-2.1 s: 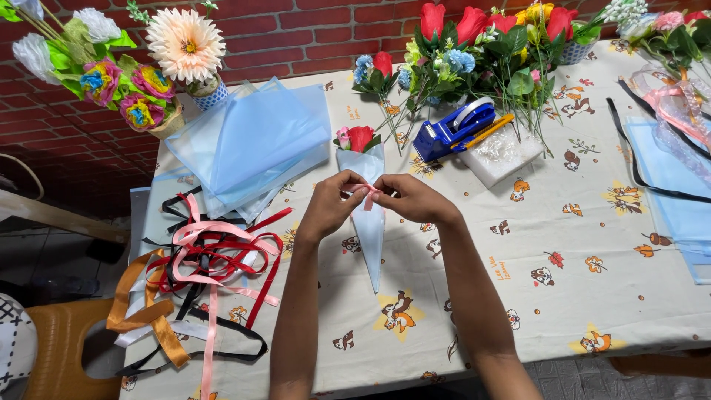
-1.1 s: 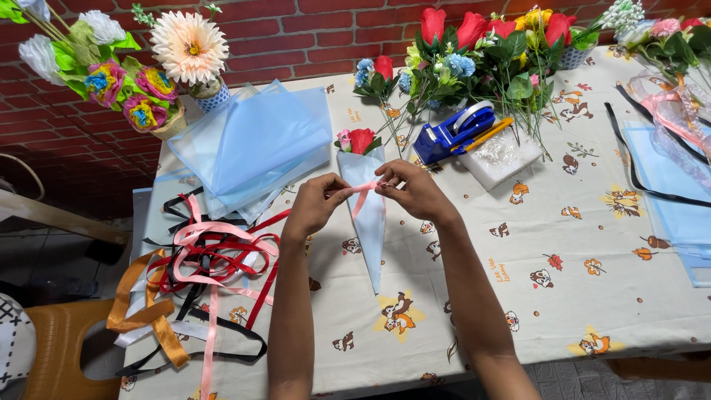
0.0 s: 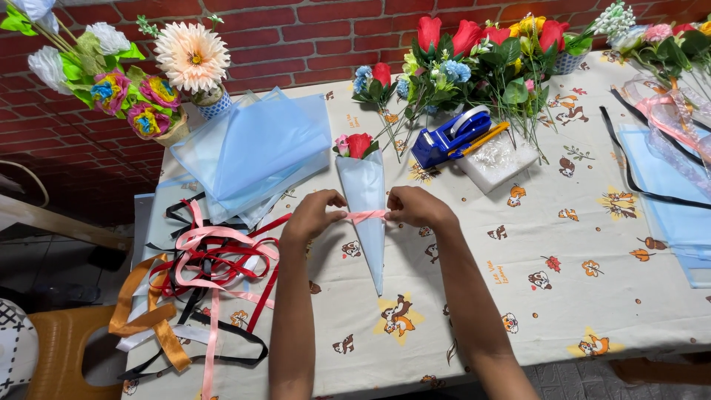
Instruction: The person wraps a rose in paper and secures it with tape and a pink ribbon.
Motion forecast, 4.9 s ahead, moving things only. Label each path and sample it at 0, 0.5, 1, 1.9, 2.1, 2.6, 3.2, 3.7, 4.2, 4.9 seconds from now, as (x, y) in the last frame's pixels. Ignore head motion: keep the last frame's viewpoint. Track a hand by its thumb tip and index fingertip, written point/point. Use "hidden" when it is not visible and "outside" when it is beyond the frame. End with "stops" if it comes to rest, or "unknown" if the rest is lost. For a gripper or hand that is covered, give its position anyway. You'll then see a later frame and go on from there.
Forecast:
left hand: (344, 217)/(344, 207) (357, 222)/(355, 216) (350, 216)/(347, 217) (348, 205)/(347, 209) (362, 207)/(357, 208) (359, 202)/(357, 209) (366, 207)/(366, 205) (362, 209)/(366, 200) (363, 210)/(360, 201) (364, 214)/(362, 208)
right hand: (389, 220)/(393, 212) (360, 226)/(358, 214) (390, 216)/(392, 215) (381, 210)/(388, 214) (379, 214)/(390, 216) (381, 204)/(387, 212) (371, 204)/(368, 203) (371, 207)/(369, 203) (371, 207)/(375, 196) (367, 215)/(365, 208)

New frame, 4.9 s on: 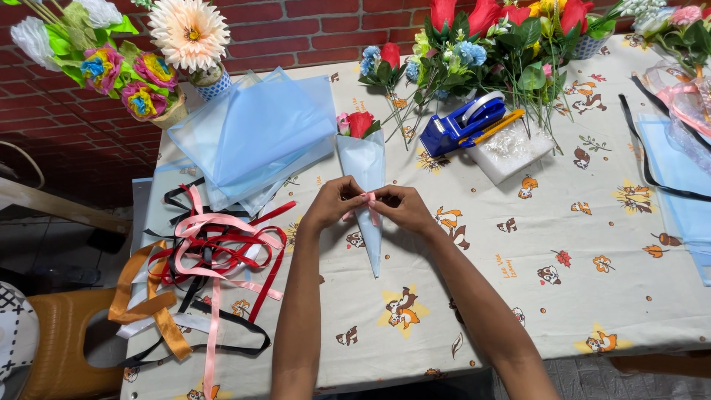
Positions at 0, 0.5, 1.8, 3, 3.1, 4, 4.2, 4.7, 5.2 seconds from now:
left hand: (367, 203)/(365, 196) (367, 204)/(368, 198) (363, 203)/(364, 192) (364, 204)/(362, 201) (364, 202)/(362, 200) (363, 204)/(363, 200) (360, 199)/(361, 190) (356, 201)/(357, 188) (352, 197)/(352, 188)

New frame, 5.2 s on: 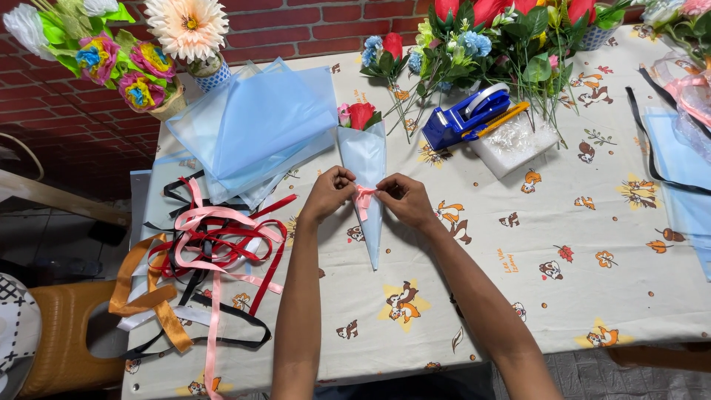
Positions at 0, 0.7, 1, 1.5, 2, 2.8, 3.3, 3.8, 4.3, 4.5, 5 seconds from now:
left hand: (355, 190)/(354, 181) (349, 187)/(347, 180) (348, 187)/(345, 182) (361, 190)/(362, 179) (366, 179)/(362, 183) (362, 175)/(362, 181) (366, 182)/(367, 180) (367, 186)/(370, 182) (366, 184)/(371, 180) (366, 190)/(370, 186) (366, 189)/(367, 189)
right hand: (378, 194)/(376, 188) (385, 192)/(385, 188) (388, 191)/(388, 185) (360, 203)/(367, 198) (359, 194)/(370, 189) (376, 184)/(376, 186) (373, 184)/(374, 185) (372, 188)/(371, 189) stops

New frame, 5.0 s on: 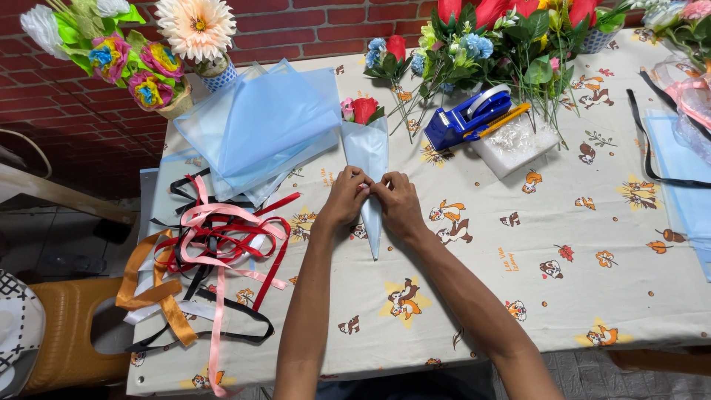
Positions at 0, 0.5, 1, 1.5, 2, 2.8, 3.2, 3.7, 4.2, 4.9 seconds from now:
right hand: (375, 190)/(373, 195) (379, 185)/(380, 189) (388, 179)/(387, 181) (374, 191)/(376, 184) (379, 183)/(379, 187) (383, 182)/(383, 188) (385, 182)/(383, 188) (386, 182)/(386, 189) (385, 181)/(385, 187) (369, 193)/(370, 187)

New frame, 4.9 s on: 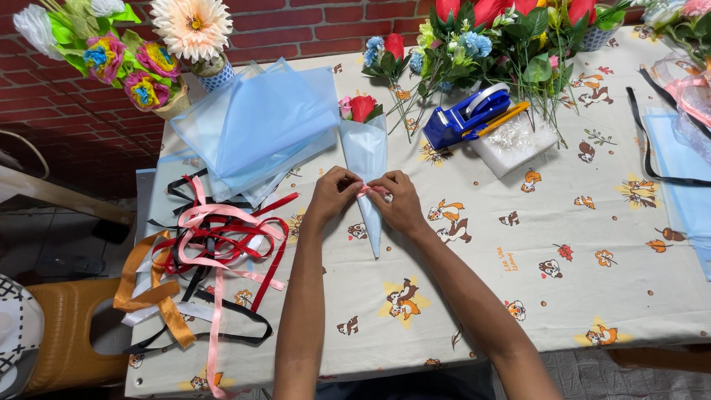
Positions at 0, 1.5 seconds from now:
left hand: (361, 185)/(361, 180) (344, 168)/(349, 170)
right hand: (368, 191)/(369, 185) (396, 174)/(390, 176)

